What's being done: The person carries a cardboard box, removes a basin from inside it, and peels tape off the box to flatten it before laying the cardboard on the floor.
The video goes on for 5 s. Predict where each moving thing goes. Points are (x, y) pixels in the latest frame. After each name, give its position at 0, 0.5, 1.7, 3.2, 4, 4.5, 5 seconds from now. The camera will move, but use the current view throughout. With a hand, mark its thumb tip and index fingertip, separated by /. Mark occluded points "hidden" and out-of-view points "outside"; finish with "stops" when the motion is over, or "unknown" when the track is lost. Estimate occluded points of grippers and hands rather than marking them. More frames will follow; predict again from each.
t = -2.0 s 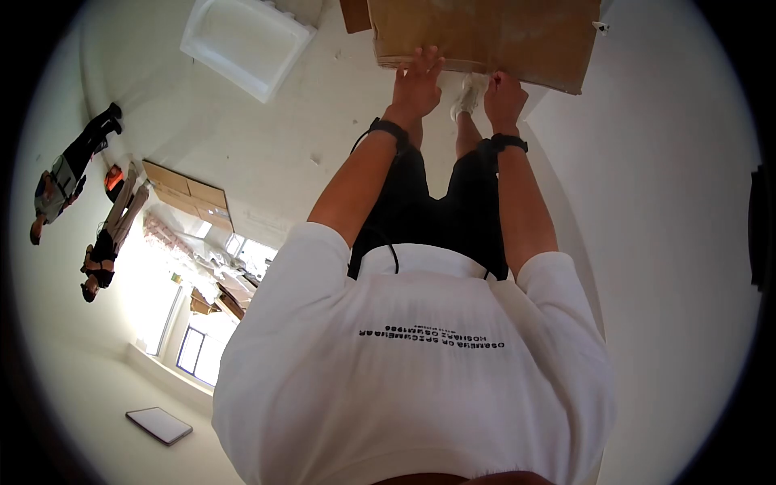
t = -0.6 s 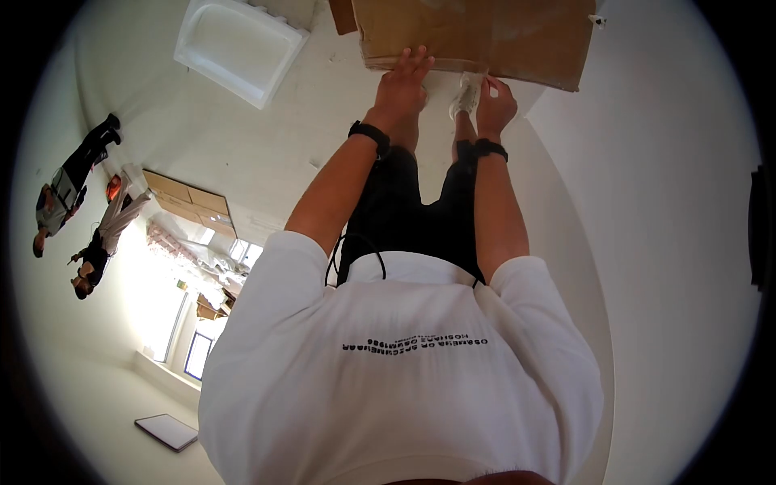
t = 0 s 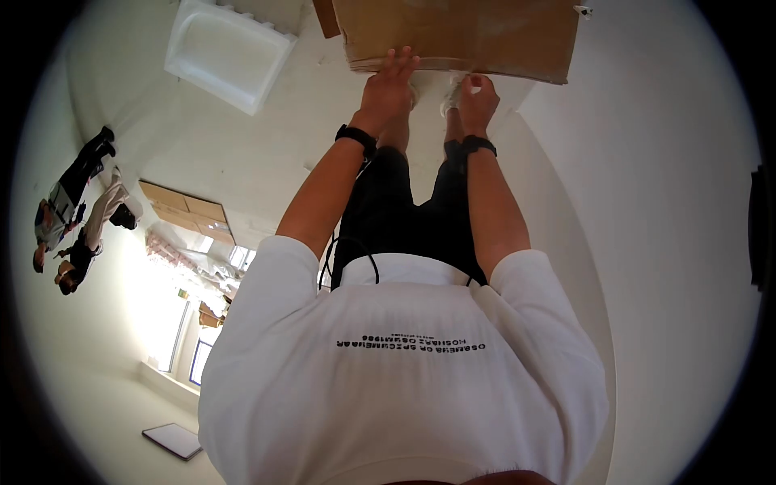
large brown cardboard box: (456, 33) (482, 62) (482, 59) (486, 61) (484, 61) (487, 62) (492, 70)
left hand: (404, 91)/(421, 62) (421, 113)/(438, 85) (424, 111)/(441, 81) (422, 113)/(440, 82) (416, 109)/(438, 80) (415, 108)/(434, 78) (445, 80)/(449, 46)
right hand: (472, 81)/(475, 81) (485, 104)/(491, 103) (487, 101)/(489, 100) (484, 104)/(494, 101) (485, 103)/(489, 109) (489, 108)/(494, 117) (485, 100)/(491, 105)

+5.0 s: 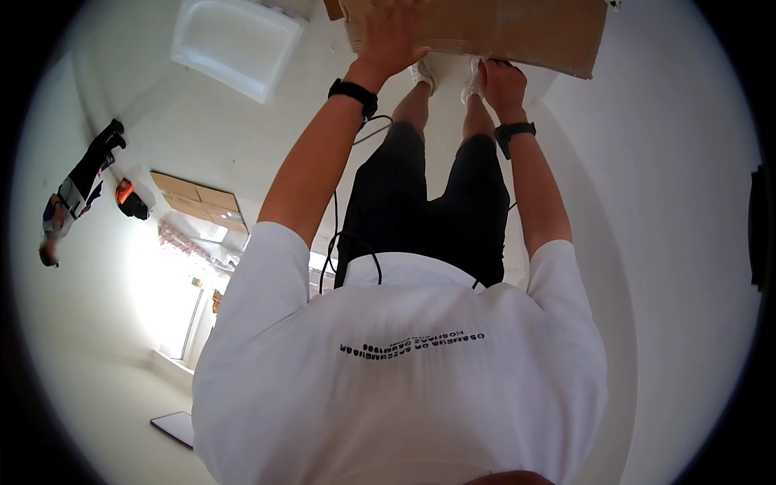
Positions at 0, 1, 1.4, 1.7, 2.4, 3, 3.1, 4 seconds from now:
large brown cardboard box: (478, 27) (489, 35) (514, 39) (517, 37) (442, 12) (372, 36) (385, 25) hidden
left hand: (427, 41)/(427, 5) (423, 43)/outside (423, 45)/outside (420, 45)/outside (402, 43)/(390, 20) (374, 71)/(356, 52) (384, 60)/(361, 28) unknown
right hand: (479, 66)/(487, 71) (473, 63)/(480, 63) (477, 58)/(481, 60) (478, 57)/(480, 59) (465, 64)/(484, 62) (477, 54)/(483, 54) (475, 55)/(480, 55) (453, 55)/(482, 58)

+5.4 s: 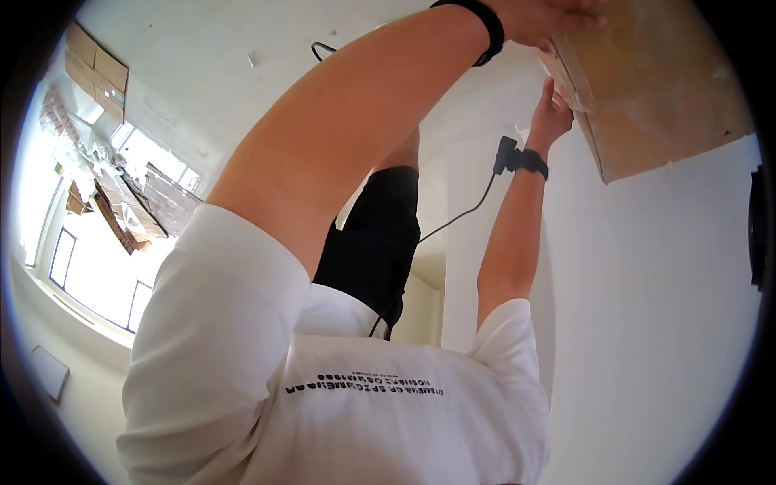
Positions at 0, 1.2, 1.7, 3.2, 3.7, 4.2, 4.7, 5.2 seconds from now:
large brown cardboard box: (649, 79) (648, 88) hidden (637, 80) (646, 84) (656, 105) (664, 108) (665, 89)
strip of brown packing tape: hidden hidden (576, 100) (562, 87) (550, 79) (539, 70) (575, 117) (592, 79)
right hand: (549, 80)/(552, 90) (550, 86)/(556, 95) (560, 86)/(561, 87) (553, 81)/(551, 83) (541, 84)/(535, 85) (552, 74)/(544, 72) (599, 129)/(590, 113) (624, 86)/(616, 81)

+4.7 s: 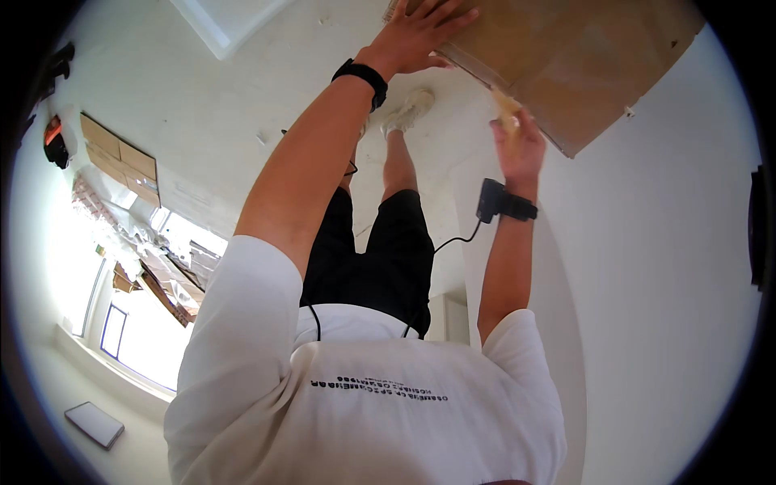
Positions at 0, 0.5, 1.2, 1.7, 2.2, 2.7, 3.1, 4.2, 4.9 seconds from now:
large brown cardboard box: (570, 55) (572, 36) (557, 27) (557, 25) (560, 1) outside outside outside outside
strip of brown packing tape: (506, 109) (525, 60) (532, 91) (574, 46) hidden hidden hidden hidden hidden
left hand: (444, 65)/(477, 13) (448, 65)/(475, 17) (502, 81)/(517, 38) (478, 84)/(509, 39) (476, 81)/(503, 34) outside outside outside unknown
right hand: (516, 110)/(504, 100) (534, 58)/(526, 57) (539, 88)/(522, 88) (592, 47)/(573, 45) unknown

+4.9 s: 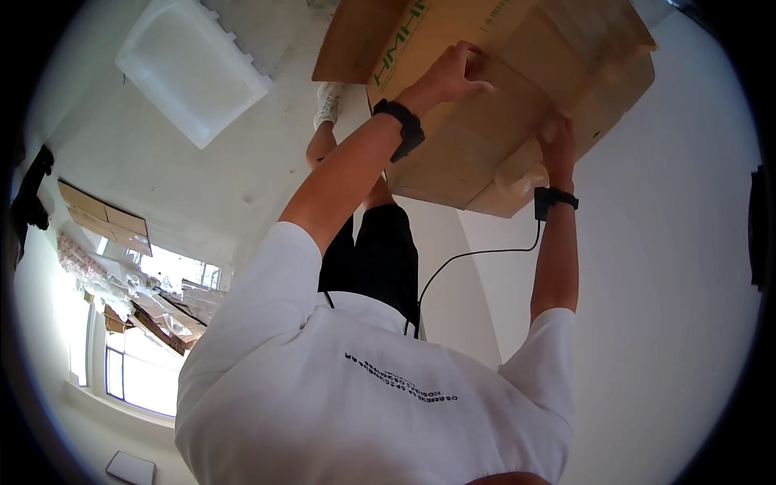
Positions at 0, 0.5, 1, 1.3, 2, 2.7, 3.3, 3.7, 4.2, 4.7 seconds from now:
large brown cardboard box: (503, 97) (528, 128) (531, 133) (530, 135) (527, 134) (531, 137) stops
strip of brown packing tape: (515, 172) (515, 172) (515, 172) (515, 172) (515, 172) (515, 172) (515, 172) (515, 172) (515, 172) (577, 167)
left hand: (489, 89)/(474, 51) (517, 92)/(508, 52) (515, 88)/(504, 50) (517, 87)/(506, 49) (510, 89)/(500, 49) (516, 112)/(492, 55) (513, 112)/(485, 54) (515, 116)/(479, 53) stops
right hand: (536, 129)/(552, 112) (556, 125)/(568, 116) (563, 124)/(567, 117) (562, 126)/(563, 120) (557, 120)/(557, 112) (543, 117)/(544, 111) (534, 120)/(533, 110) (542, 101)/(546, 95) (540, 104)/(543, 97) (580, 139)/(566, 140)

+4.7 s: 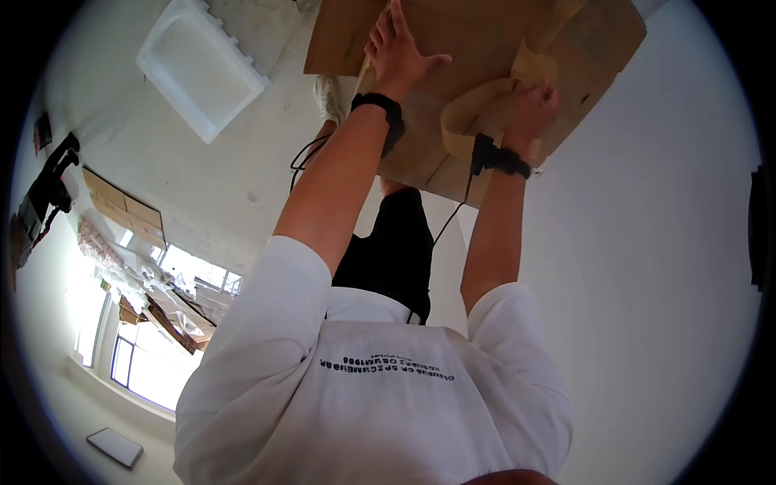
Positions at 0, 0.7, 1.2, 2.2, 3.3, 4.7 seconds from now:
large brown cardboard box: (479, 82) (487, 86) (486, 54) (484, 95) (459, 93) (404, 178)
strip of brown packing tape: (515, 79) (536, 84) (580, 130) (578, 126) (581, 95) (581, 95)
left hand: (452, 58)/outside (449, 59)/(394, 0) (426, 59)/(410, 14) (395, 105)/(415, 78) (372, 111)/(375, 95) (302, 212)/(291, 195)
right hand: (545, 78)/(531, 85) (537, 97)/(527, 107) (598, 158)/(583, 159) (593, 165)/(589, 157) (553, 151)/(560, 151) (505, 239)/(500, 243)

